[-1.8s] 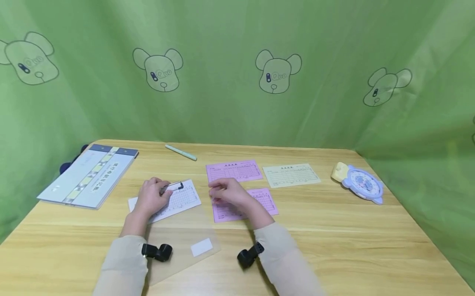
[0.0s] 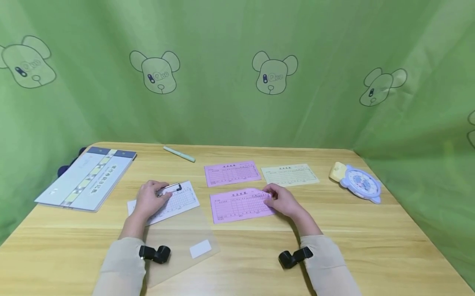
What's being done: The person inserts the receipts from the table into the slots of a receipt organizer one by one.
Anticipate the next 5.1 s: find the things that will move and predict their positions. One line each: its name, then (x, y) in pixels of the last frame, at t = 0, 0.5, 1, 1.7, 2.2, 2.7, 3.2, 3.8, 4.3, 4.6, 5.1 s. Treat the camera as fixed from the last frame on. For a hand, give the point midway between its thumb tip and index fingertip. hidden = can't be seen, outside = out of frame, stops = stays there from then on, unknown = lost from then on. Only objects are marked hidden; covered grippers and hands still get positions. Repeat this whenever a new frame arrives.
pink receipt: (242, 205) (242, 207) (248, 207) (226, 194) (194, 209) (174, 210) (170, 209) (170, 210) (170, 209) stops
right hand: (275, 196) (276, 198) (282, 194) (263, 187) (233, 198) (215, 200) (207, 201) (207, 202) (207, 201) (207, 200) (206, 198)

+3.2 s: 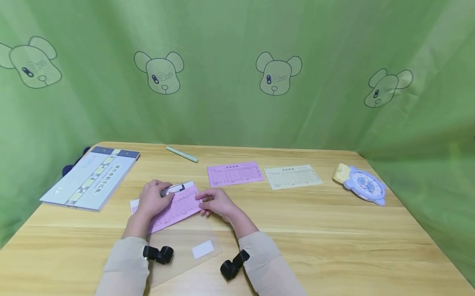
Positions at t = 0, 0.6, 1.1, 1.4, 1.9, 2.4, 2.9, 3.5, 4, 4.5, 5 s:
right hand: (210, 202) (210, 202) (210, 202) (209, 201) (209, 198) (207, 195) (208, 195) (213, 194) (244, 181) (297, 166) (320, 166)

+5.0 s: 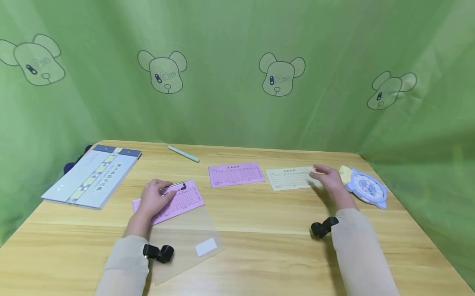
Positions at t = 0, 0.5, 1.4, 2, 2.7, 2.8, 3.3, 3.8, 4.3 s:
pale yellow receipt: (293, 178) (293, 178) (293, 179) (295, 179) (299, 177) (300, 174) (298, 159) (258, 162) (222, 186)
right hand: (322, 168) (322, 172) (322, 176) (328, 180) (331, 180) (333, 176) (329, 163) (294, 165) (260, 180)

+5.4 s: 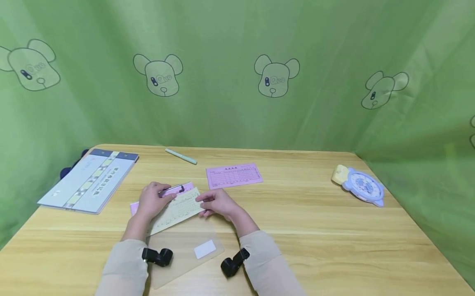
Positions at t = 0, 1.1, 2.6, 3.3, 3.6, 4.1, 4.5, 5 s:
right hand: (211, 202) (209, 201) (205, 197) (207, 196) (222, 185) (255, 164) (266, 168) (263, 171)

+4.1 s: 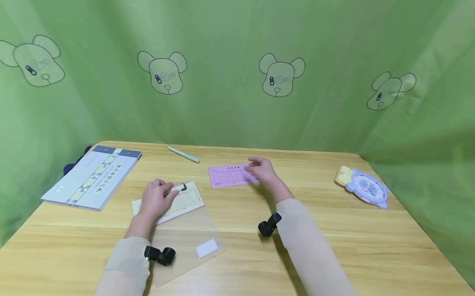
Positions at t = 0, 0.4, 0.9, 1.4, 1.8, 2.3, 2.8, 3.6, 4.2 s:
pink receipt: (235, 175) (235, 175) (236, 175) (235, 175) (236, 177) (237, 173) (218, 187) (185, 212) (175, 209)
right hand: (258, 164) (269, 167) (266, 171) (264, 172) (269, 174) (271, 172) (257, 182) (225, 199) (211, 201)

